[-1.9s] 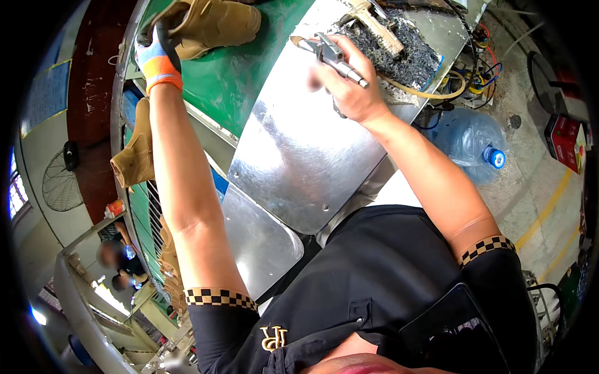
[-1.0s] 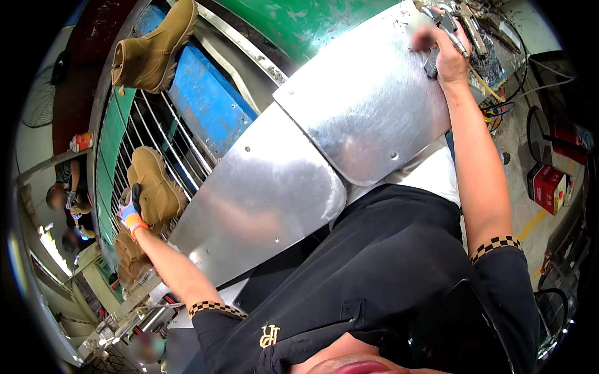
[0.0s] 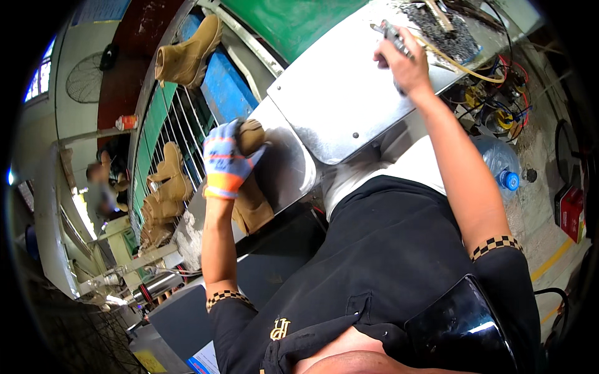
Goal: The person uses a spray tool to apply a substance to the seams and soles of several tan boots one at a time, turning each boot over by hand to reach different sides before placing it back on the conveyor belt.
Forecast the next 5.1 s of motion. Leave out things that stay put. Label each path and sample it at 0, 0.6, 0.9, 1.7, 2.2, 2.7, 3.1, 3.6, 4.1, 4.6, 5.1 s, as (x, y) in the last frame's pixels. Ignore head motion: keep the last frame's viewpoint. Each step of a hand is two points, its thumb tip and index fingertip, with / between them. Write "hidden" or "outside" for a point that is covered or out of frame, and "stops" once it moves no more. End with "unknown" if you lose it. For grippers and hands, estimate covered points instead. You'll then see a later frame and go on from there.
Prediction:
metal spray gun with yellow hose: (395, 39) (296, 83) (214, 78) (296, 109) (320, 117) (309, 120) (301, 129) (310, 146) (342, 157) (410, 128) (435, 105)
tan boot: (247, 182) (236, 147) (243, 135) (229, 121) (239, 118) (241, 127) (240, 158) (255, 160) (266, 151) (284, 124) (297, 93)
left hand: (261, 150)/(239, 123) (172, 134)/(155, 104) (177, 109)/(158, 84) (160, 103)/(179, 76) (165, 116)/(190, 95) (187, 175)/(197, 158) (230, 217)/(242, 207) (255, 219)/(277, 206) (280, 203)/(305, 187) (314, 149)/(358, 135) (353, 86)/(396, 84)
right hand: (383, 42)/(382, 35) (287, 108)/(268, 77) (200, 103)/(177, 81) (292, 123)/(280, 99) (313, 126)/(302, 112) (303, 128)/(293, 113) (293, 139)/(288, 120) (304, 154)/(298, 133) (340, 169)/(326, 147) (412, 164)/(404, 145) (421, 116)/(418, 96)

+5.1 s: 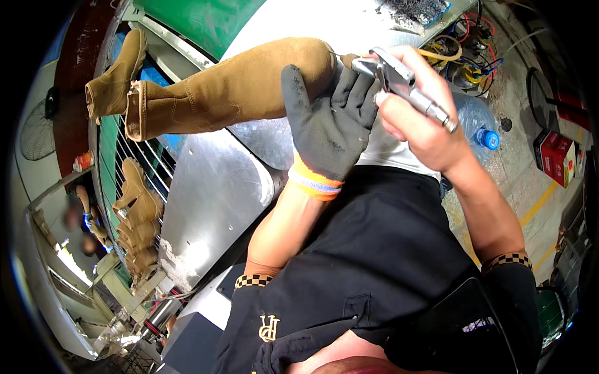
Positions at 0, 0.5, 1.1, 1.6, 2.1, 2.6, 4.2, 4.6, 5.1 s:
metal spray gun with yellow hose: (401, 80) (354, 66) outside outside outside outside (324, 10) (190, 75) (179, 77)
tan boot: (234, 90) (213, 73) (216, 73) (211, 72) (194, 60) hidden hidden hidden hidden
tan boot: (131, 184) (131, 184) (131, 184) (131, 184) (131, 184) (131, 184) (178, 222) (197, 149) (198, 142)
left hand: (289, 73)/(344, 58) (324, 69)/(331, 38) (157, 86)/(150, 56) (127, 70)/(140, 58) (107, 44)/(118, 30) (143, 47)/(132, 38) (113, 276)/(88, 248) (92, 163)/(70, 131) (86, 137)/(82, 102)
right hand: (384, 97)/(376, 71) (354, 77)/(346, 41) outside outside outside outside (310, 18)/(299, 2) (179, 116)/(140, 82) (174, 104)/(151, 75)

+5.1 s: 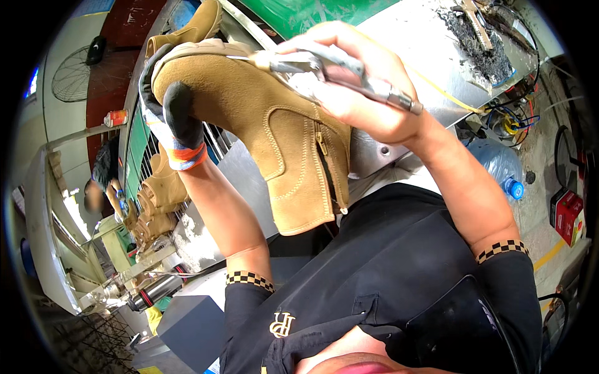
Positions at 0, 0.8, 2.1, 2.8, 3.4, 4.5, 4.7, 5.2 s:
metal spray gun with yellow hose: (328, 69) (376, 133) (347, 148) (387, 143) (433, 149) (456, 229) (385, 341) (414, 20)
tan boot: (270, 131) (272, 134) (279, 161) (338, 135) (346, 147) (388, 244) (388, 244) (332, 77)
left hand: (174, 83)/(168, 46) (160, 101)/(187, 71) (267, 229)/(283, 217) (313, 197)/(355, 186) (347, 174)/(401, 173) (293, 239)/(280, 208) (277, 227)/(265, 201) (209, 115)/(203, 95)
right hand: (319, 91)/(291, 51) (372, 147)/(359, 121) (346, 158)/(333, 132) (381, 152)/(369, 136) (425, 163)/(411, 149) (420, 276)/(438, 216) (382, 336)/outside (402, 35)/(394, 0)

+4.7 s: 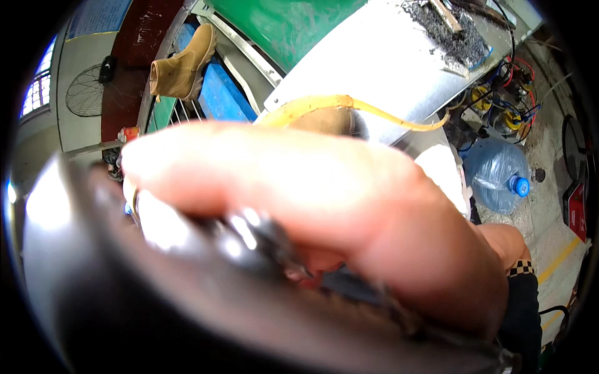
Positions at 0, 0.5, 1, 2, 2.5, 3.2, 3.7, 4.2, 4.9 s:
metal spray gun with yellow hose: (206, 271) (367, 15) (365, 34) (379, 18) (374, 20) (290, 71) (243, 72) (312, 116) (340, 130)
tan boot: (323, 122) (261, 78) outside hidden hidden hidden hidden hidden hidden
tan boot: (182, 171) (182, 171) (183, 172) (185, 172) (211, 201) (246, 152) (244, 140) (246, 139) (247, 146)
left hand: (257, 225)/(247, 201) (195, 127)/(192, 111) outside (194, 186)/(189, 189) (275, 175)/(251, 137) (158, 144)/(139, 115) (149, 105)/(151, 75) (154, 97)/(168, 72) (167, 134)/(195, 111)
right hand: (257, 299)/(120, 282) (357, 32)/(344, 1) (364, 46)/(356, 17) (371, 31)/(361, 10) (369, 32)/(359, 13) (290, 100)/(257, 68) (232, 90)/(204, 58) (308, 129)/(287, 100) (332, 144)/(316, 117)

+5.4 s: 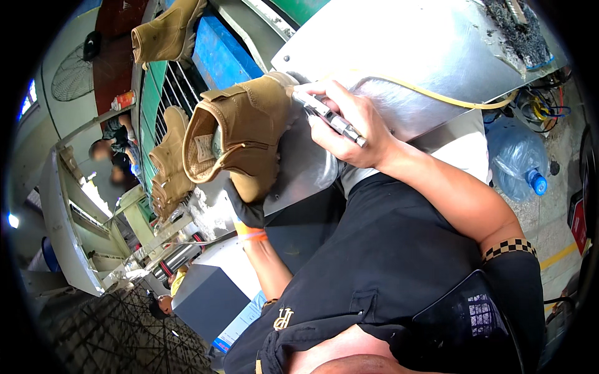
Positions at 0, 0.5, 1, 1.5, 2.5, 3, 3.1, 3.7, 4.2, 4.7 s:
metal spray gun with yellow hose: (328, 114) (342, 128) (367, 134) (433, 151) (428, 180) (476, 32) (472, 29) (471, 40) (488, 38) (487, 22)
tan boot: (241, 133) (258, 137) (276, 120) (297, 115) (304, 136) (303, 133) (303, 146) outside hidden hidden
left hand: (225, 179)/(241, 159) (267, 201)/(295, 188) (295, 187)/(341, 171) (319, 160)/(383, 151) (399, 113)/(438, 115) (228, 182)/(197, 137) (240, 189)/(221, 148) unknown
right hand: (319, 123)/(305, 92) (336, 137)/(322, 105) (361, 148)/(345, 122) (422, 169)/(409, 147) (425, 181)/(425, 144) (467, 31)/(457, 2) (463, 32)/(455, 7) (461, 46)/(462, 12) (475, 41)/(467, 10) (476, 23)/outside

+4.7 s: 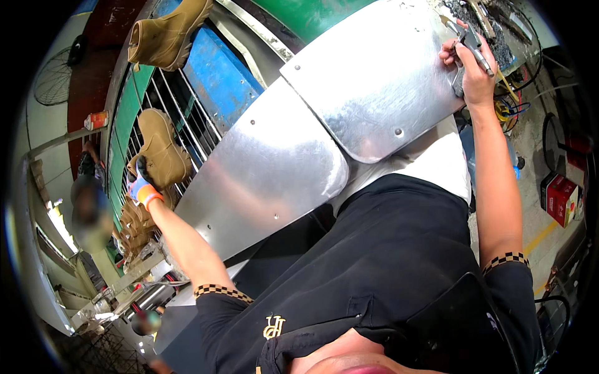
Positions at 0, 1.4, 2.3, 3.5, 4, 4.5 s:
metal spray gun with yellow hose: (469, 43) (446, 72) (390, 93) (375, 117) (362, 132) (380, 136)
tan boot: (161, 151) (372, 159) (341, 91) (267, 124) (246, 152) (277, 123)
left hand: (140, 159)/(132, 172) (184, 138)/(121, 85) (161, 61)/(153, 27) (186, 149)/(202, 119) (244, 213)/(259, 198) (310, 193)/(346, 181)
right hand: (461, 44)/(455, 24) (440, 87)/(415, 48) (380, 110)/(357, 68) (371, 130)/(358, 100) (355, 143)/(344, 107) (375, 146)/(362, 113)

